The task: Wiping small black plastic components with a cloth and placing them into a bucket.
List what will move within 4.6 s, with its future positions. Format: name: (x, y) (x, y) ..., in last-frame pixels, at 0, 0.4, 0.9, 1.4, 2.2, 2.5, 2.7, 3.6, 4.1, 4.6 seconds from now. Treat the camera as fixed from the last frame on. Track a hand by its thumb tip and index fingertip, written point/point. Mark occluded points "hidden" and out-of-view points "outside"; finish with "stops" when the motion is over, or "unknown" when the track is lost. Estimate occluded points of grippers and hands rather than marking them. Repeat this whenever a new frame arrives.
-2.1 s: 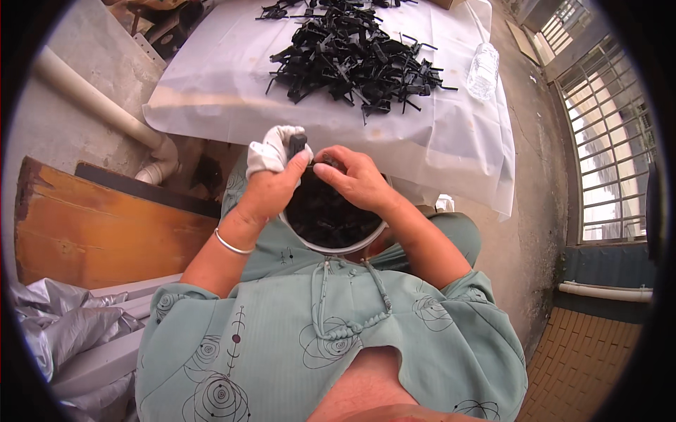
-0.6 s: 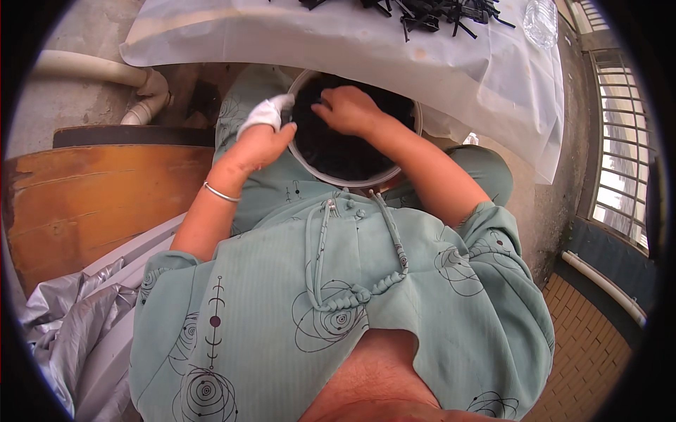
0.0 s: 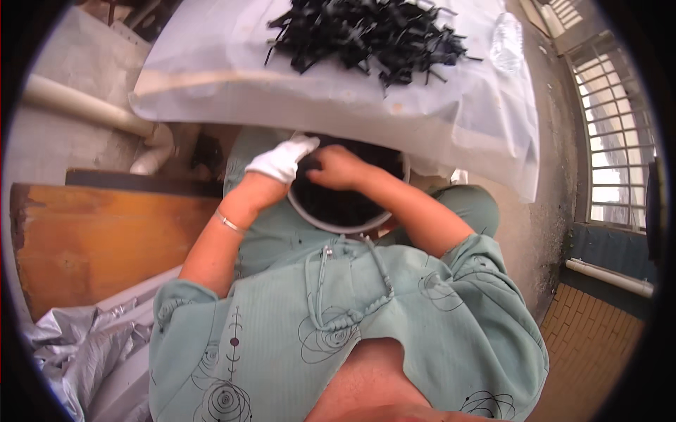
small trimming knife: hidden hidden (358, 142) hidden hidden (359, 124) (367, 129) hidden hidden (380, 121)
black plastic component: hidden (315, 144) (340, 137) (357, 129) (340, 131) (332, 106) (324, 105) (335, 126) hidden hidden
black plastic component: hidden hidden hidden hidden hidden hidden hidden hidden (424, 58) (368, 100)
left hand: (291, 164)/(310, 143) (309, 163)/(313, 146) (336, 140)/(326, 131) (353, 138)/(347, 114) (338, 136)/(343, 112) (341, 117)/(338, 95) (333, 113)/(338, 90) (343, 136)/(348, 117) (339, 117)/(344, 97) (364, 107)/(369, 93)
right hand: (306, 176)/(309, 169) (319, 139)/(327, 146) (340, 152)/(345, 142) (352, 140)/(369, 139) (342, 127)/(341, 144) (360, 125)/(358, 125) (357, 139)/(358, 130) (340, 127)/(337, 140) (428, 66)/(433, 51) (369, 125)/(376, 108)

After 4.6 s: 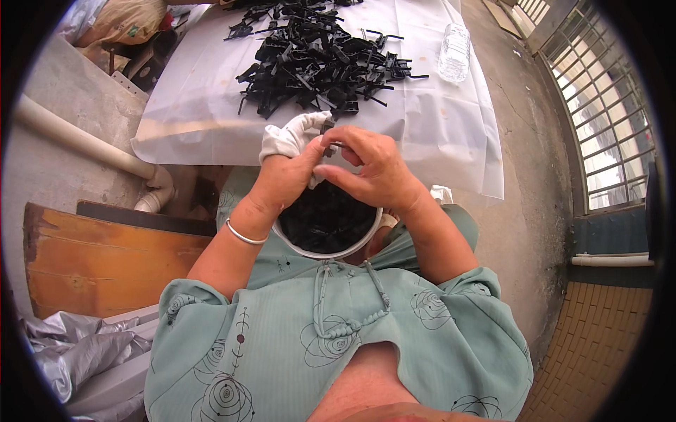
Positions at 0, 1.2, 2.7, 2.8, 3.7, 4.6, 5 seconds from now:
small trimming knife: (338, 148) (338, 150) (331, 122) (331, 122) (338, 128) (327, 148) (337, 135)
black plastic component: (326, 131) (303, 139) hidden hidden hidden hidden hidden
black plastic component: hidden hidden (335, 100) (335, 99) (327, 131) (295, 124) (312, 140)
left hand: (324, 138)/(330, 125) (311, 147)/(314, 126) (300, 122)/(306, 120) (301, 123)/(307, 121) (327, 146)/(328, 128) (300, 130)/(301, 114) (317, 153)/(328, 136)
right hand: (329, 153)/(333, 137) (328, 157)/(330, 146) (335, 108)/(342, 103) (332, 110)/(339, 104) (320, 133)/(331, 142) (326, 152)/(329, 147) (323, 138)/(329, 141)

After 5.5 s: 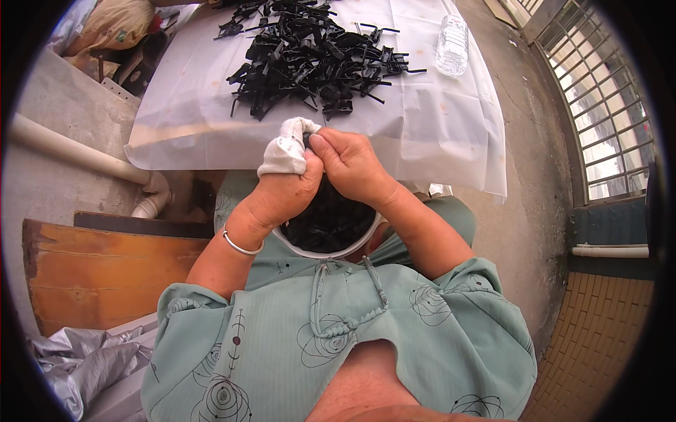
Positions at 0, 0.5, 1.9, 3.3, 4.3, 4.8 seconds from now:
black plastic component: hidden hidden (320, 129) (305, 139) hidden hidden
black plastic component: hidden hidden hidden hidden (341, 102) (305, 122)
left hand: (313, 150)/(315, 130) (316, 125)/(312, 103) (324, 141)/(322, 118) (307, 141)/(315, 121) (306, 145)/(311, 136) (304, 117)/(306, 103)
right hand: (314, 136)/(321, 147) (355, 96)/(358, 91) (324, 128)/(326, 145) (321, 145)/(325, 134) (346, 102)/(350, 100) (318, 155)/(322, 138)

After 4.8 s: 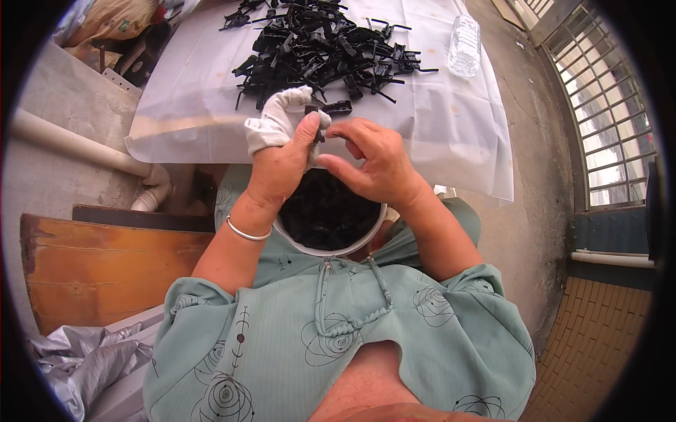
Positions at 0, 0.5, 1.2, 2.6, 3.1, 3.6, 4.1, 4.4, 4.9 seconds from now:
black plastic component: (314, 118) (325, 129) (326, 138) (315, 140) hidden hidden hidden hidden hidden
black plastic component: (337, 108) (337, 108) (337, 108) (337, 108) (336, 107) (328, 121) (328, 128) (332, 134) (330, 135)
left hand: (313, 113)/(315, 99) (331, 141)/(331, 120) (325, 150)/(327, 126) (318, 153)/(326, 135) (303, 144)/(308, 121) (327, 124)/(332, 103) (330, 142)/(335, 115) (328, 143)/(340, 112) (324, 145)/(335, 115)
right hand: (326, 152)/(331, 135) (339, 127)/(345, 141) (330, 139)/(334, 152) (322, 142)/(328, 156) (344, 113)/(350, 99) (326, 157)/(324, 134) (341, 133)/(340, 143) (331, 135)/(332, 147) (326, 136)/(328, 150)

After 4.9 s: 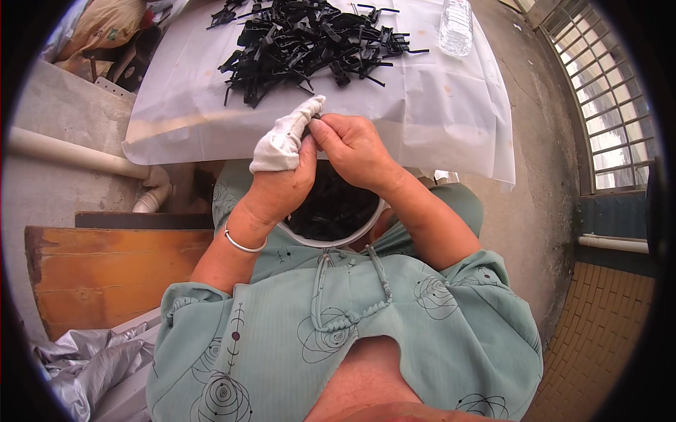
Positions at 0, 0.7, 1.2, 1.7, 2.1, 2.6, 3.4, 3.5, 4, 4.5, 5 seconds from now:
small trimming knife: (325, 128) (326, 134) (316, 128) (333, 113) (346, 103) (343, 112) hidden hidden hidden (319, 155) (318, 137)
black plastic component: (313, 124) (290, 127) (295, 127) (307, 144) hidden hidden hidden hidden hidden hidden hidden
black plastic component: hidden hidden hidden hidden hidden (317, 126) (311, 136) (308, 133) (305, 138) (282, 130) (295, 144)
left hand: (310, 135)/(319, 104) (292, 129)/(296, 103) (304, 136)/(312, 118) (311, 144)/(318, 123) (324, 113)/(323, 103) (319, 105)/(321, 93) (316, 138)/(315, 128) (312, 136)/(315, 124) (305, 147)/(307, 124) (289, 135)/(287, 115) (301, 154)/(310, 138)
right hand: (312, 126)/(317, 140) (316, 141)/(314, 129) (314, 134)/(321, 137) (345, 100)/(351, 104) (359, 111)/(368, 109) (359, 104)/(366, 103) (320, 155)/(322, 151) (311, 144)/(320, 136) (309, 143)/(317, 155) (319, 154)/(317, 145) (310, 147)/(317, 150)

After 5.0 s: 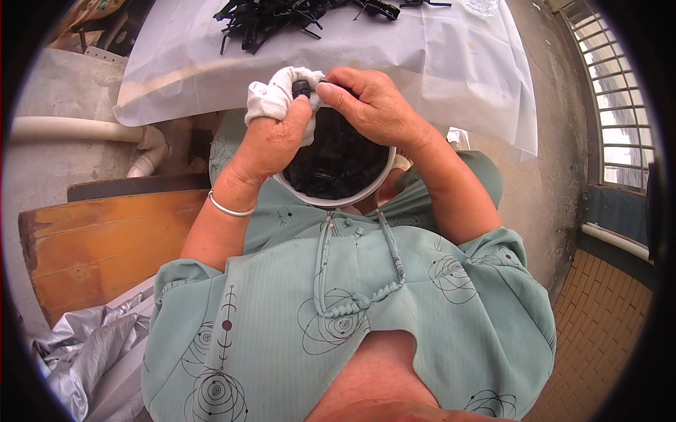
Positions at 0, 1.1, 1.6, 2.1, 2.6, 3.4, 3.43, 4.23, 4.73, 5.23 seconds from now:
small trimming knife: (327, 82) hidden (329, 74) (320, 77) (322, 74) (324, 69) (319, 69) hidden hidden (320, 51)
black plastic component: hidden (299, 125) (288, 78) (304, 81) (304, 81) (297, 78) (294, 78) (281, 59) hidden hidden
left hand: (308, 100)/(318, 83) (299, 142)/(297, 126) (292, 86)/(289, 71) (307, 95)/(306, 71) (302, 93)/(302, 69) (305, 89)/(312, 68) (304, 88)/(311, 68) (286, 68)/(294, 51) (296, 74)/(298, 51) (279, 40)/(274, 32)
right hand: (318, 93)/(326, 97) (300, 143)/(317, 141) (308, 91)/(327, 77) (323, 81)/(325, 94) (304, 81)/(303, 100) (310, 78)/(317, 89) (311, 78)/(318, 90) (290, 56)/(296, 84) (316, 30)/(326, 25) (335, 60)/(345, 63)

